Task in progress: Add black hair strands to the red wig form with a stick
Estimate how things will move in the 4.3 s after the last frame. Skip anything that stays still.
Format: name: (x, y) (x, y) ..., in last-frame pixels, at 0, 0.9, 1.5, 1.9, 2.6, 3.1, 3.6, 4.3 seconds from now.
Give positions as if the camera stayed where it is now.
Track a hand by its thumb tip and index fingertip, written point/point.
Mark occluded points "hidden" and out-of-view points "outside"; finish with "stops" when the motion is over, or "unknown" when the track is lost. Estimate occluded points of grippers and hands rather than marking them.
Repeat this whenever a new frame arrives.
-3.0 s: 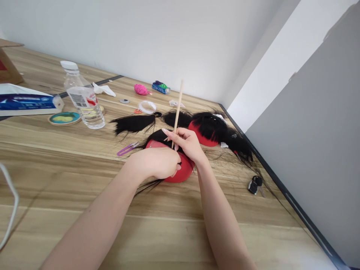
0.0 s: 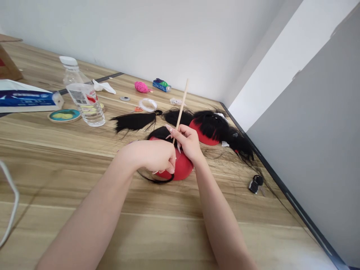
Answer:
wooden stick: (181, 113) (182, 112) (190, 118) (192, 119) (187, 114) (192, 118) (193, 119) (193, 121)
left hand: (169, 170)/(164, 176) (164, 166)/(158, 171) (165, 165)/(158, 170) (166, 166)/(158, 171) (166, 166)/(160, 171) (168, 167)/(163, 173) (171, 173)/(161, 178) (171, 176)/(164, 182)
right hand: (169, 128)/(173, 139) (167, 131)/(180, 139) (176, 126)/(178, 139) (179, 125)/(180, 141) (173, 125)/(177, 140) (182, 119)/(180, 139) (178, 124)/(175, 141) (178, 127)/(175, 142)

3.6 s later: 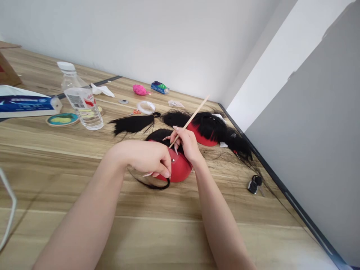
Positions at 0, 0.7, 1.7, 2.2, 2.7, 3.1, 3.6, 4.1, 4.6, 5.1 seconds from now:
wooden stick: (189, 121) (189, 123) (194, 122) (192, 123) (189, 122) (191, 122) (195, 122) (199, 120) (208, 121) (193, 138)
thin black hair strand: (158, 187) (160, 189) (159, 189) (159, 187) (160, 187) (160, 187) (160, 186) (160, 185) (158, 184) (157, 180)
left hand: (168, 175)/(158, 181) (168, 178)/(161, 185) (166, 170)/(162, 176) (169, 169)/(161, 173) (169, 169)/(161, 174) (170, 169)/(162, 174) (170, 169)/(162, 174) (168, 166)/(163, 173) (166, 164)/(164, 171) (160, 158)/(156, 166)
right hand: (175, 126)/(172, 143) (175, 129)/(172, 145) (176, 131)/(173, 147) (176, 129)/(172, 146) (175, 126)/(173, 143) (174, 127)/(173, 143) (184, 121)/(179, 139) (187, 117)/(180, 135) (192, 121)/(189, 135) (181, 123)/(179, 131)

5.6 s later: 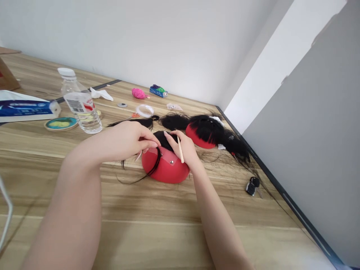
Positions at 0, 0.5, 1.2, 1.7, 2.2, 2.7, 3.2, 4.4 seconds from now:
wooden stick: (180, 149) (192, 146) (200, 157) (199, 154) (195, 156) (193, 156) (196, 159) (198, 162)
thin black hair strand: (154, 168) (165, 150) (170, 127) (167, 121) (162, 151) (161, 155) (166, 140) (158, 152)
left hand: (158, 144)/(157, 150) (160, 125)/(164, 127) (170, 122)/(178, 117) (166, 119)/(166, 120) unknown
right hand: (167, 135)/(168, 135) (178, 134)/(179, 142) (172, 136)/(169, 125) (181, 128)/(177, 128) (183, 130)/(174, 130) (182, 129)/(174, 129) (177, 131)/(171, 133) (162, 147)/(163, 146)

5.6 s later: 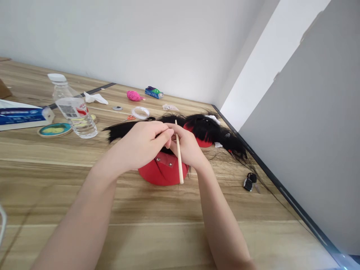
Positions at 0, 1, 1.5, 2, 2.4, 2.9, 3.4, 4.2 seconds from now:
wooden stick: (179, 152) (174, 154) (176, 154) (178, 152) (176, 152) (172, 153) stops
thin black hair strand: (170, 140) (137, 175) (134, 175) (135, 175) (133, 176) (131, 176) stops
left hand: (171, 133)/(167, 147) (171, 143)/(164, 156) (169, 144)/(163, 157) (166, 147)/(164, 160) (165, 149)/(162, 161) (161, 152)/(159, 163) stops
right hand: (166, 139)/(160, 130) (169, 145)/(156, 142) stops

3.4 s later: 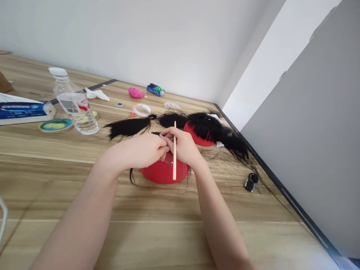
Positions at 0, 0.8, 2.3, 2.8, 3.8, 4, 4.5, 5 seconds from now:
wooden stick: (175, 151) (174, 151) (173, 150) (172, 150) (175, 147) (180, 146) (190, 147) (186, 148)
thin black hair strand: (132, 174) (132, 175) (132, 176) (139, 179) (141, 176) (138, 175) (131, 165) (132, 163)
left hand: (163, 150)/(161, 162) (163, 150)/(160, 162) (165, 153)/(162, 163) (166, 154)/(164, 164) (164, 153)/(164, 163) (165, 149)/(160, 162) (158, 137)/(150, 149) (155, 131)/(150, 142)

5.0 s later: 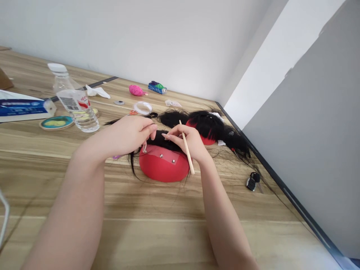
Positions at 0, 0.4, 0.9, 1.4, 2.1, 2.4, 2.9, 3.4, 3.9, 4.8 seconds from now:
wooden stick: (187, 147) (189, 144) (223, 137) (207, 131) (210, 126) (212, 126) (214, 127) (212, 126) (216, 126) (201, 158)
thin black hair strand: (132, 161) (136, 160) (140, 162) (139, 159) (143, 164) (144, 165) (148, 170) (151, 177) (156, 176) (148, 163)
left hand: (155, 129)/(150, 140) (160, 128)/(156, 141) (166, 130)/(161, 143) (163, 127)/(158, 140) (175, 136)/(168, 147) (175, 138)/(169, 149) (179, 141)/(172, 153) (186, 153)/(181, 159) (188, 151)/(179, 160) (182, 140)/(171, 148)
right hand: (165, 137)/(168, 139) (175, 132)/(176, 135) (204, 111)/(188, 121) (173, 136)/(170, 142) (178, 128)/(180, 138) (178, 132)/(181, 141) (179, 132)/(185, 143) (177, 135)/(183, 143) (183, 130)/(186, 138) (188, 150)/(190, 147)

